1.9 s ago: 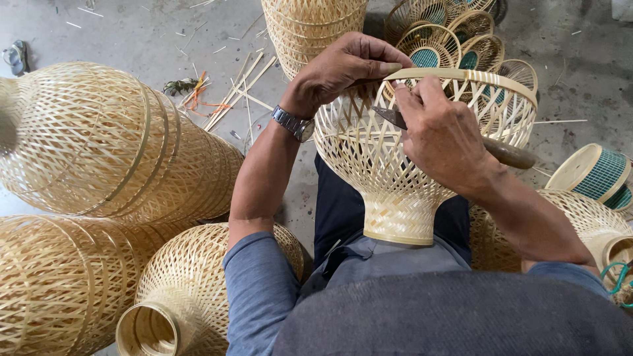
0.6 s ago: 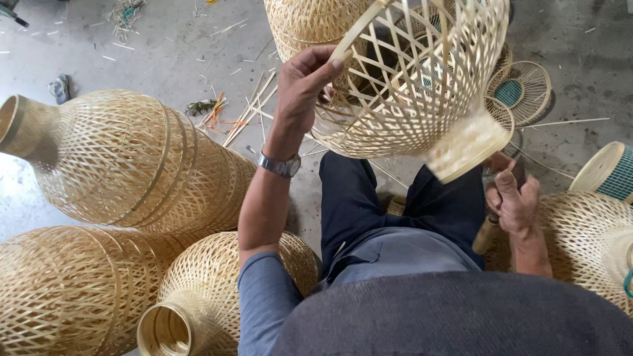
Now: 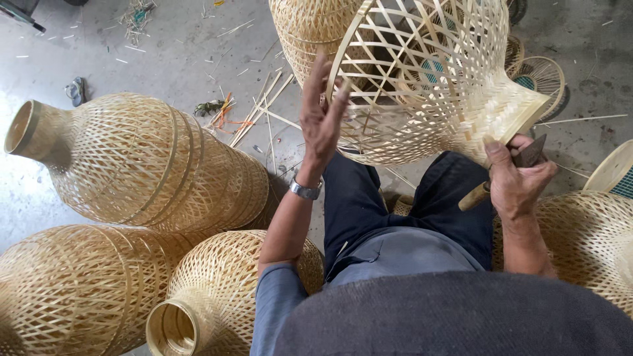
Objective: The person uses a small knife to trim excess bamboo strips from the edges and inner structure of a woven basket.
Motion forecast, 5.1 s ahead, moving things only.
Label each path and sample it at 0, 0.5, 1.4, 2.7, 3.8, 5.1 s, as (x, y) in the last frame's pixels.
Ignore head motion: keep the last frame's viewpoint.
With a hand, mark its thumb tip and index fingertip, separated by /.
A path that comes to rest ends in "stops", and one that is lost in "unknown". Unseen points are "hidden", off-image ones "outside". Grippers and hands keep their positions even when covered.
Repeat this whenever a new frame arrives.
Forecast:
open-weave bell-shaped bamboo basket: (430, 84) (432, 84) (434, 82) (444, 66) (447, 72) (458, 76)
small wooden-handled knife: (509, 173) (514, 173) (515, 171) (518, 142) (539, 132) (570, 121)
left hand: (344, 94)/(323, 63) (360, 105)/(355, 83) (335, 94)/(330, 75) (321, 88)/(334, 71) (371, 101)/(368, 75) (381, 116)/(376, 90)
right hand: (491, 143)/(490, 144) (495, 144)/(496, 145) (499, 144)/(498, 144) (492, 125)/(507, 144) (518, 108)/(517, 116) (530, 111)/(538, 125)

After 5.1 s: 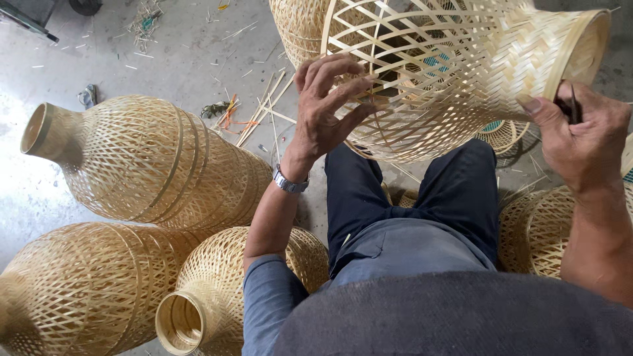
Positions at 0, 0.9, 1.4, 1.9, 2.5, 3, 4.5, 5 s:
open-weave bell-shaped bamboo basket: (455, 67) (449, 65) (445, 67) (442, 67) (449, 62) (460, 62) (453, 74) (456, 71)
small wooden-handled knife: (571, 111) (565, 115) (553, 124) (545, 136) (555, 132) (557, 135) (544, 139) (542, 142)
left hand: (378, 110)/(371, 83) (320, 96)/(308, 72) (320, 79)/(324, 62) (321, 81)/(325, 71) (329, 92)/(331, 79) (339, 90)/(333, 63) (347, 95)/(340, 79) (331, 85)/(340, 70)
right hand: (529, 102)/(539, 116) (527, 105)/(548, 129) (517, 109)/(533, 128) (511, 120)/(530, 133) (519, 118)/(534, 133) (531, 112)/(536, 130) (517, 124)/(513, 128) (518, 128)/(519, 138)

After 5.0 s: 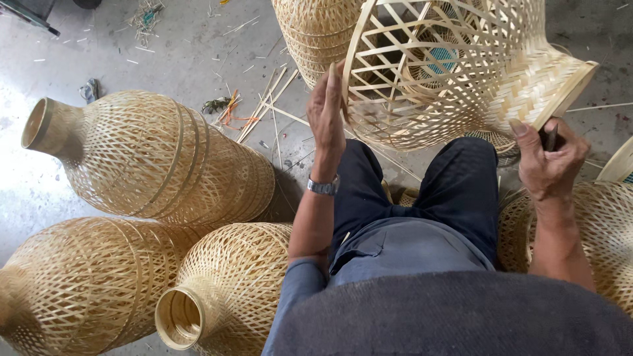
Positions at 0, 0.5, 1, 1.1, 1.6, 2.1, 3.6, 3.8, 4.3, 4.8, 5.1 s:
small wooden-handled knife: (546, 142) (544, 144) (557, 130) (556, 128) (556, 128) (556, 131) (553, 132) (556, 131) (555, 130) (554, 130) (560, 128)
left hand: (333, 82)/(342, 68) (351, 70)/(352, 59) (354, 76)/(355, 64) (362, 79)/(343, 55) (385, 95)/(379, 74) (338, 71)/(330, 49) (386, 80)/(364, 52) (391, 89)/(388, 78) (389, 89)/(391, 83) (397, 91)/(348, 24) (378, 83)/(333, 19)
right hand: (522, 127)/(523, 138) (515, 130)/(521, 151) (525, 114)/(532, 126) (523, 113)/(531, 124) (523, 115)/(533, 127) (524, 115)/(529, 120) (522, 117)/(533, 133) (524, 117)/(531, 131) (523, 117)/(531, 139) (523, 117)/(542, 133) (526, 115)/(546, 135)

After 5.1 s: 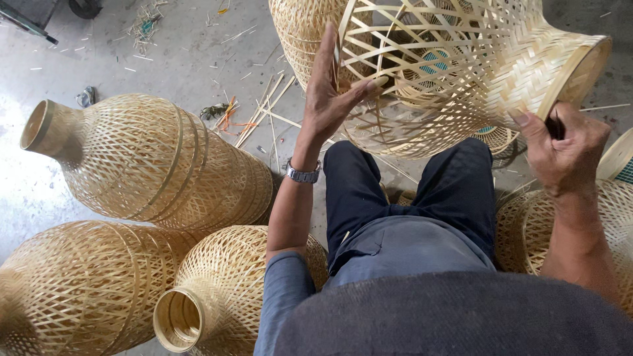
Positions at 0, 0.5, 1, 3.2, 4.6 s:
open-weave bell-shaped bamboo basket: (463, 67) (454, 72) (446, 82) (438, 82) (395, 118)
small wooden-handled knife: (554, 128) (557, 125) (552, 124) (549, 63) (441, 150)
left hand: (375, 85)/(330, 22) (330, 82)/(352, 63) (344, 82)/(366, 73) (369, 111)/(387, 88) (337, 133)/(355, 111)
right hand: (520, 116)/(541, 135) (523, 114)/(536, 123) (521, 117)/(534, 128) (523, 23)/(522, 31) (433, 160)/(432, 124)

